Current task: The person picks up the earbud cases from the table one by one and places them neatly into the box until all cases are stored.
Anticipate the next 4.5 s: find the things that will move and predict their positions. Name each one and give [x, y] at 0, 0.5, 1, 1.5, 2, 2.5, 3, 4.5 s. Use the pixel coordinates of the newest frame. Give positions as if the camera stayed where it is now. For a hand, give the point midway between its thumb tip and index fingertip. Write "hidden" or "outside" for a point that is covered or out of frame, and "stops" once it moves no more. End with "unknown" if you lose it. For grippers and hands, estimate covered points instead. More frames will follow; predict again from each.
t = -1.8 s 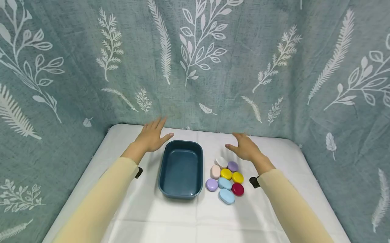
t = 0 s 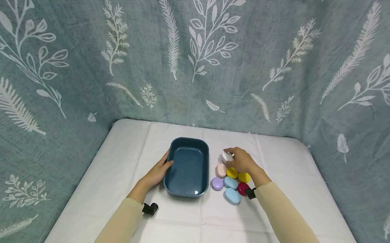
white oval earbud case: [227, 157] [222, 153] [212, 156] [195, 174] [191, 185] [193, 189] stops
right hand: [229, 156] [222, 152] [212, 156] [197, 174] [194, 186] [193, 182] [206, 167] [219, 181]

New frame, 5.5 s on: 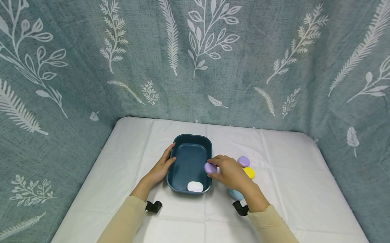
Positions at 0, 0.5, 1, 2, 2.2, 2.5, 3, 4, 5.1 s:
round lavender earbud case: [210, 168] [193, 173] [184, 176] [179, 182] stops
light blue oval earbud case: [236, 178] [236, 178] [236, 178] [236, 178] [236, 178] [236, 178] [236, 178] [233, 177] [198, 170]
right hand: [212, 167] [195, 171] [186, 174] [184, 176] [190, 171] [203, 167] [228, 169] [234, 172] [199, 168]

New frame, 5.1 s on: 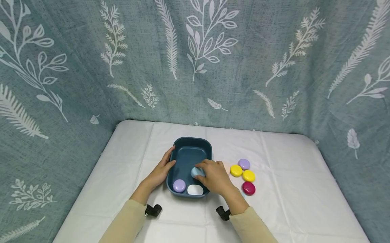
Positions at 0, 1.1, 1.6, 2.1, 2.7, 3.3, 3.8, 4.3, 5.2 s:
pale pink oval earbud case: [227, 167] [227, 167] [227, 167] [224, 170] [223, 169] [213, 159] [192, 168] [184, 175] [183, 174]
right hand: [199, 170] [203, 166] [221, 159] [226, 167] [225, 165] [215, 156] [194, 166] [187, 172] [197, 164]

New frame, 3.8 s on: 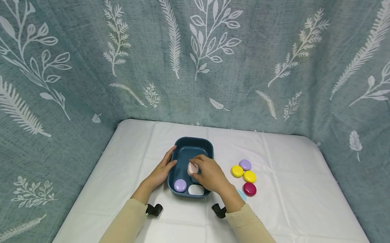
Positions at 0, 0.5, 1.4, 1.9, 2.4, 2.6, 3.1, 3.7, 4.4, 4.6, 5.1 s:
pale pink oval earbud case: [193, 168] [185, 175] stops
round yellow earbud case: [237, 170] [237, 170] [237, 170] [237, 170] [236, 171] [236, 171] [233, 171] [217, 162] [196, 168] stops
right hand: [195, 166] [188, 172] [199, 164] [226, 159] [238, 168] [238, 169] [233, 168] [219, 161] [198, 167] stops

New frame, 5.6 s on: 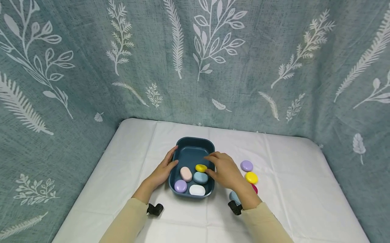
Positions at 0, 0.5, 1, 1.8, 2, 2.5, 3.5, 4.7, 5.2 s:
round yellow earbud case: [252, 178] [251, 177] [250, 176] [250, 177] [250, 177] [243, 169] [204, 162] [189, 168] [190, 168]
right hand: [210, 163] [233, 164] [247, 169] [250, 173] [250, 173] [243, 166] [205, 162] [191, 167] [192, 166]

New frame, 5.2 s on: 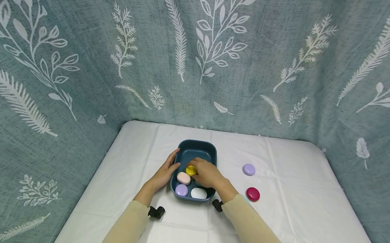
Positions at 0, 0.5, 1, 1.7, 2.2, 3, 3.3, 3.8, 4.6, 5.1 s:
round crimson earbud case: [253, 194] [253, 194] [253, 194] [253, 194] [253, 193] [252, 190] [249, 186] [239, 176] [225, 165] [218, 159]
right hand: [194, 169] [203, 166] [218, 168] [246, 179] [251, 189] [251, 187] [247, 183] [238, 174] [226, 163] [218, 158]

